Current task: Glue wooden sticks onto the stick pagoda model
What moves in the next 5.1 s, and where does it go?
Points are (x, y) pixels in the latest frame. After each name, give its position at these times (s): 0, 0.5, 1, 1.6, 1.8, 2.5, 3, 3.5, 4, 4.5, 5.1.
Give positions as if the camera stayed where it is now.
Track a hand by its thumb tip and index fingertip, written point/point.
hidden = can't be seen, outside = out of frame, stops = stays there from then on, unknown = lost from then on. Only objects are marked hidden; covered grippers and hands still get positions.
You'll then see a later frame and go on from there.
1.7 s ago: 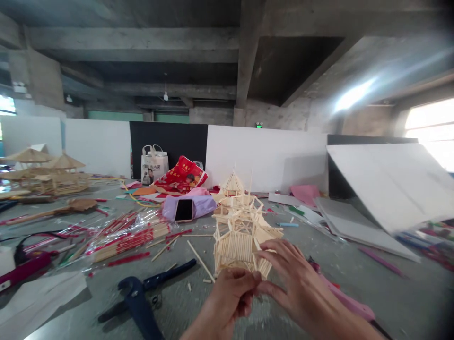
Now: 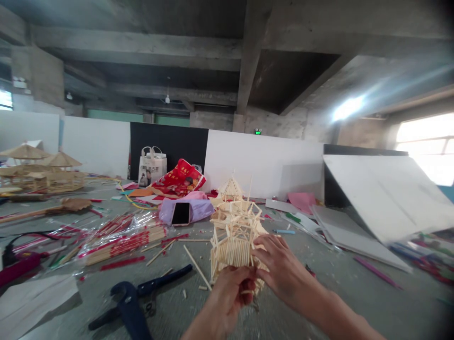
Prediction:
pink hot glue gun: (311, 271) (311, 271) (311, 271) (311, 271) (311, 271) (311, 271) (311, 271) (311, 271) (311, 271) (326, 302) (315, 292)
short wooden stick: (251, 259) hidden hidden hidden hidden hidden hidden (251, 260) (251, 261) (252, 260) (246, 281)
left hand: (256, 269)/(256, 274) (255, 269)/(256, 276) (255, 271)/(256, 280) (253, 276)/(254, 275) (253, 279)/(254, 275) (253, 273)/(253, 273) (254, 272)/(253, 275) (253, 271)/(254, 274) (247, 267)/(254, 272) (252, 270)/(255, 273) (250, 301)/(245, 314)
right hand: (261, 268)/(252, 261) (260, 274)/(252, 271) (260, 274)/(255, 275) (257, 272)/(255, 272) (258, 272)/(256, 273) (257, 271)/(255, 274) (269, 261)/(260, 257) (308, 260)/(300, 250) (314, 259)/(305, 251) (320, 284)/(309, 271) (332, 305)/(324, 298)

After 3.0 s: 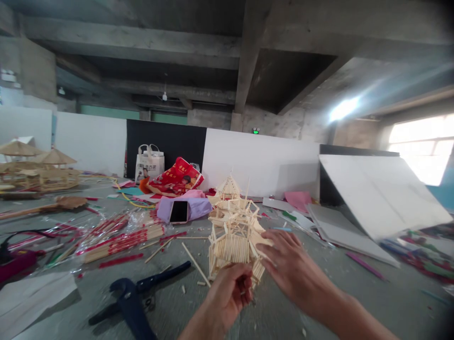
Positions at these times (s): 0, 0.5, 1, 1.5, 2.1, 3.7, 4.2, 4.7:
pink hot glue gun: (312, 269) (312, 269) (312, 269) (319, 292) (309, 285) hidden hidden (280, 278)
short wooden stick: hidden (249, 256) (248, 257) (249, 255) (243, 275) hidden hidden (238, 298)
left hand: (251, 267)/(250, 270) (250, 266)/(251, 269) (245, 263)/(251, 267) (250, 265)/(252, 268) (247, 294)/(242, 307) unknown
right hand: (266, 256)/(257, 252) (303, 255)/(295, 246) (309, 254)/(300, 246) (314, 277)/(304, 266) (324, 298)/(318, 291) unknown

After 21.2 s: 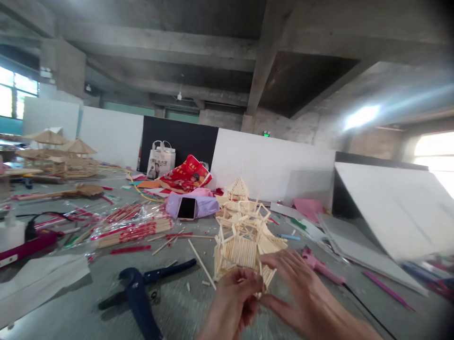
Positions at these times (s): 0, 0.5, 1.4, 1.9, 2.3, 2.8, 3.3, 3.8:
short wooden stick: (260, 270) (257, 258) stops
left hand: (261, 274)/(254, 284) (250, 277)/(246, 275) (250, 274)/(253, 272) (251, 279)/(251, 273) stops
right hand: (267, 293)/(263, 263) (263, 269)/(258, 248) (257, 269)/(255, 249) (261, 273)/(254, 246) (262, 268)/(255, 246) (262, 267)/(254, 249) (267, 265)/(254, 246) (268, 264)/(254, 250)

